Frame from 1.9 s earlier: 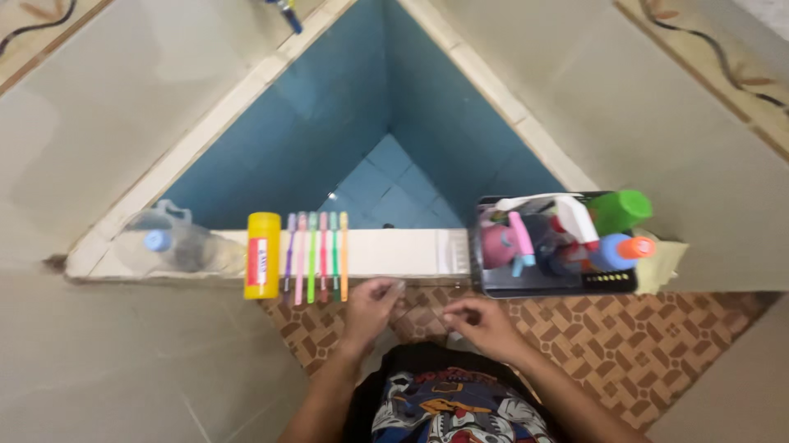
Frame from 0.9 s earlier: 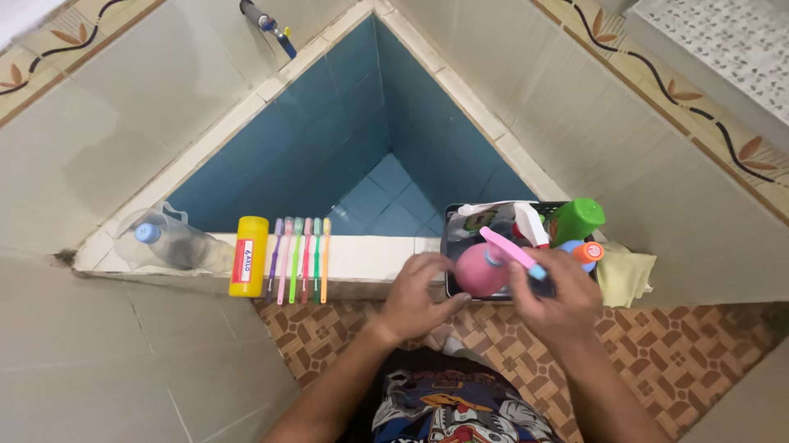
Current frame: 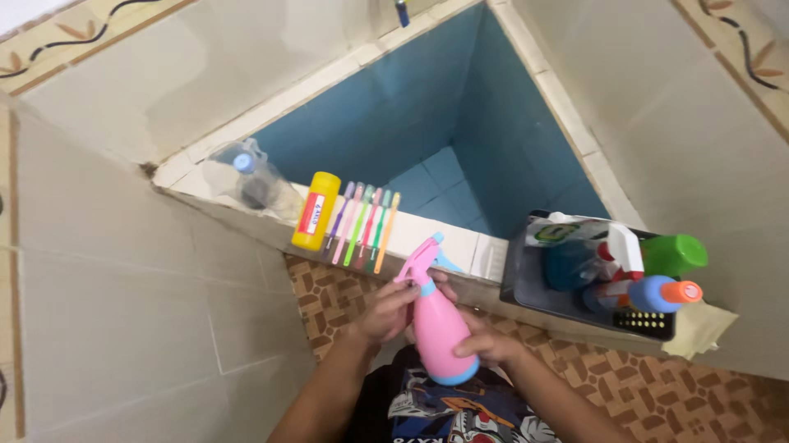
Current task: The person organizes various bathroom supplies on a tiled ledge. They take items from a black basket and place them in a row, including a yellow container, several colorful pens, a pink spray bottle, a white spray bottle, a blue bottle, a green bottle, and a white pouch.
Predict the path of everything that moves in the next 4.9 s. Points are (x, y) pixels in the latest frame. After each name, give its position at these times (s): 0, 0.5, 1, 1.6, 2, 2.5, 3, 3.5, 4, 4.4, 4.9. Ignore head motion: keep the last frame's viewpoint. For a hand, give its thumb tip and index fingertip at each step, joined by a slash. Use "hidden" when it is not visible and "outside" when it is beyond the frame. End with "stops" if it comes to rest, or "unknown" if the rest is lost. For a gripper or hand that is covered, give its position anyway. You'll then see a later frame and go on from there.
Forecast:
pink spray bottle body: (443, 335) (435, 314) (439, 299) (438, 301) (441, 294) (437, 295) (445, 315) (452, 320) (456, 321) (454, 319) (456, 290)
pink and blue spray head: (423, 260) (412, 255) (415, 253) (406, 264) (420, 253) (416, 251) (370, 179) (422, 214) stops
left hand: (422, 287)/(442, 277) (422, 281)/(433, 271) (432, 275)/(434, 265) (436, 280)/(434, 276) (430, 277)/(431, 263) (427, 275)/(429, 262) (388, 210)/(381, 186) (428, 230)/(417, 220) (431, 228)/(417, 222) (430, 229)/(414, 224) (404, 235)/(399, 234)
right hand: (455, 351)/(420, 318) (429, 338)/(425, 292) (424, 326)/(433, 275) (424, 326)/(432, 285) (423, 316)/(436, 275) (419, 317)/(433, 276) (429, 339)/(439, 301) (437, 343)/(449, 301) (439, 343)/(453, 303) (438, 341)/(451, 301) (436, 304)/(462, 268)

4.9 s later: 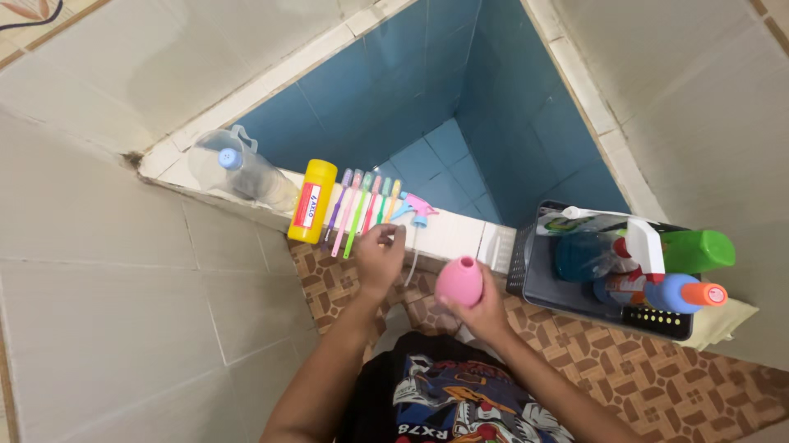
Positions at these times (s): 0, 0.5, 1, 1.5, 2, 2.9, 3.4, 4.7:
pink spray bottle body: (460, 282) (412, 249) (401, 241) (405, 237) (406, 236) (401, 231) stops
clear bottle of blue cleaner: (586, 256) (586, 256) (586, 256) (586, 256) (586, 256) (586, 256) (586, 256) (593, 276)
white and red spray head: (644, 249) (644, 249) (644, 249) (644, 249) (644, 249) (644, 249) (644, 249) (649, 279)
left hand: (404, 229)/(399, 227) (428, 271)/(400, 228) (413, 256)/(386, 219) (415, 251)/(393, 214) (417, 252)/(390, 212) (421, 267)/(399, 227) (576, 292)/(576, 259) (625, 300)/(652, 238)
right hand: (440, 301)/(466, 261) (420, 262)/(424, 224) (437, 248)/(419, 217) (438, 238)/(421, 215) (437, 236)/(422, 213) (441, 270)/(443, 235) (584, 291)/(593, 277) (595, 310)/(620, 292)

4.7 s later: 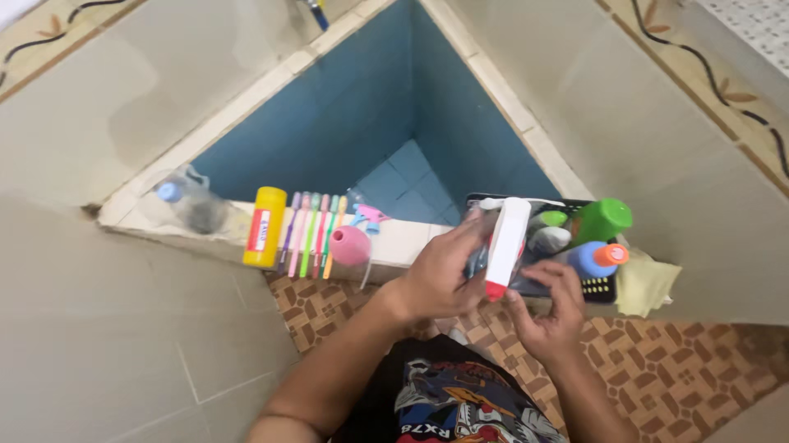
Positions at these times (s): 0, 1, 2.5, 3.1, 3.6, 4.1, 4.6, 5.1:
clear bottle of blue cleaner: (486, 256) (391, 308) (395, 346) (400, 325) (405, 322) (388, 330) (398, 323) (399, 325)
white and red spray head: (507, 246) (390, 269) (398, 305) (412, 283) (398, 277) (385, 292) (391, 302) (377, 307)
left hand: (501, 270)/(509, 210) (380, 290)/(381, 275) (389, 323)/(398, 275) (359, 317)/(365, 251) (408, 299)/(385, 276) (380, 315)/(385, 272) (368, 343)/(374, 259) (399, 337)/(393, 281)
right hand: (507, 290)/(525, 270) (382, 315)/(387, 291) (387, 360)/(380, 314) (386, 338)/(390, 307) (386, 328)/(392, 296) (372, 343)/(376, 299) (384, 342)/(389, 304) (385, 344)/(389, 310)

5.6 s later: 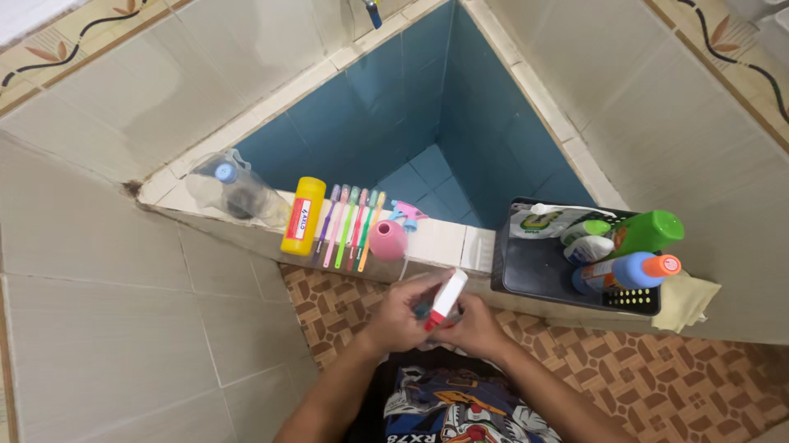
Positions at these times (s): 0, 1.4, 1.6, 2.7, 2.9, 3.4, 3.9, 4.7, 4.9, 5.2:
clear bottle of blue cleaner: (436, 315) (439, 307) (438, 304) (444, 295) (440, 292) (431, 289) (429, 287) (437, 294) stops
white and red spray head: (446, 298) (446, 285) (444, 275) (419, 268) (405, 267) (381, 257) (379, 263) (414, 267) (413, 264) (416, 272)
left hand: (451, 326)/(451, 274) (445, 315)/(444, 265) (443, 300)/(436, 258) (429, 296)/(411, 251) (422, 296)/(402, 249) (397, 280)/(391, 252) (401, 288)/(389, 259) (435, 270)/(427, 251) (429, 270)/(418, 248) (434, 274)/(423, 256)
right hand: (430, 336)/(434, 310) (432, 328)/(435, 296) (428, 326)/(433, 291) (424, 318)/(427, 286) (423, 316)/(429, 288) (419, 312)/(427, 282) (421, 311)/(428, 282) (420, 315)/(426, 290) (421, 315)/(426, 283) (420, 320)/(425, 291)

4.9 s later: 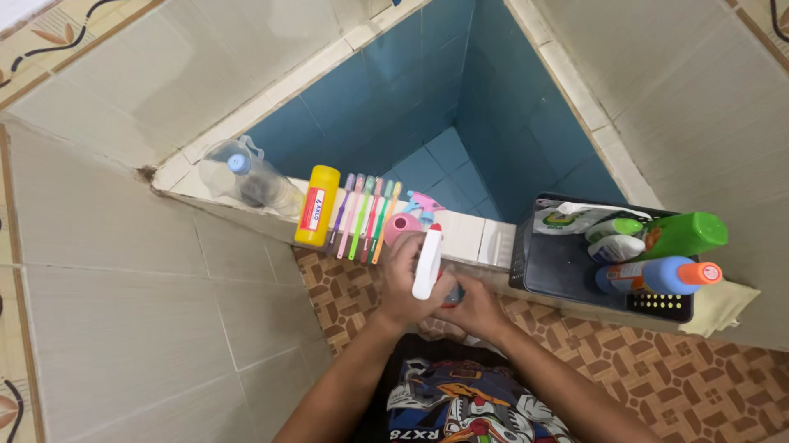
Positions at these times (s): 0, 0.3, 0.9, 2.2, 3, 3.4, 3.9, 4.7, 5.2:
clear bottle of blue cleaner: (451, 293) (452, 296) (435, 286) (454, 234) (453, 236) (461, 236) stops
white and red spray head: (428, 262) (430, 270) (360, 267) (289, 269) (319, 269) (344, 268) (462, 280) (513, 239) (500, 219)
left hand: (444, 269)/(433, 246) (448, 273)/(438, 254) (394, 268)/(388, 242) (306, 267)/(307, 237) (348, 267)/(340, 235) (385, 278)/(374, 265) (475, 292)/(466, 242) (485, 220)/(491, 205) (489, 201)/(506, 188)
right hand: (432, 311)/(438, 278) (432, 316)/(437, 286) (427, 310)/(432, 276) (439, 243)/(454, 222) (440, 251)/(452, 222) (458, 269)/(495, 224) (452, 332)/(477, 282) (512, 264)/(519, 244) (503, 238)/(513, 227)

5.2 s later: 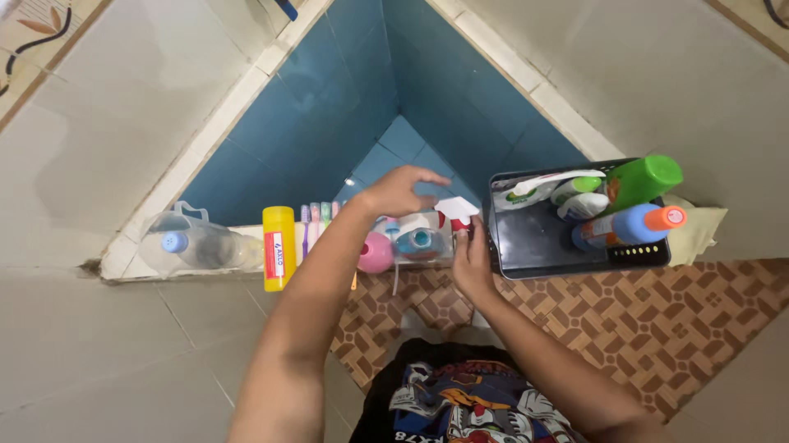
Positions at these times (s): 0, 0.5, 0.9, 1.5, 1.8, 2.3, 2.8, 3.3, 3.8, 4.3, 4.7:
white and red spray head: (456, 212) (441, 215) (441, 216) (439, 211) (437, 211) (469, 218) stops
pale yellow cloth: (695, 231) (695, 231) (695, 231) (695, 231) (695, 231) (695, 231) (676, 226) (717, 245) (665, 351) (669, 321) outside
left hand: (434, 204)/(448, 185) (421, 218)/(433, 208) (416, 215)/(427, 210) (420, 214)/(429, 208) (419, 208)/(427, 191) (474, 194)/(479, 164) (539, 282)/(544, 270) (595, 305)/(603, 297) (649, 354)/(648, 308) (615, 349)/(612, 302) (699, 327)/(720, 277)
right hand: (462, 232)/(470, 217) (448, 233)/(452, 222) (448, 233)/(454, 224) (450, 237)/(458, 223) (452, 239)/(464, 218) (528, 331)/(514, 310) (675, 242)/(694, 242) (745, 263)/(743, 261) (661, 316)/(660, 310) (669, 323)/(668, 301) outside

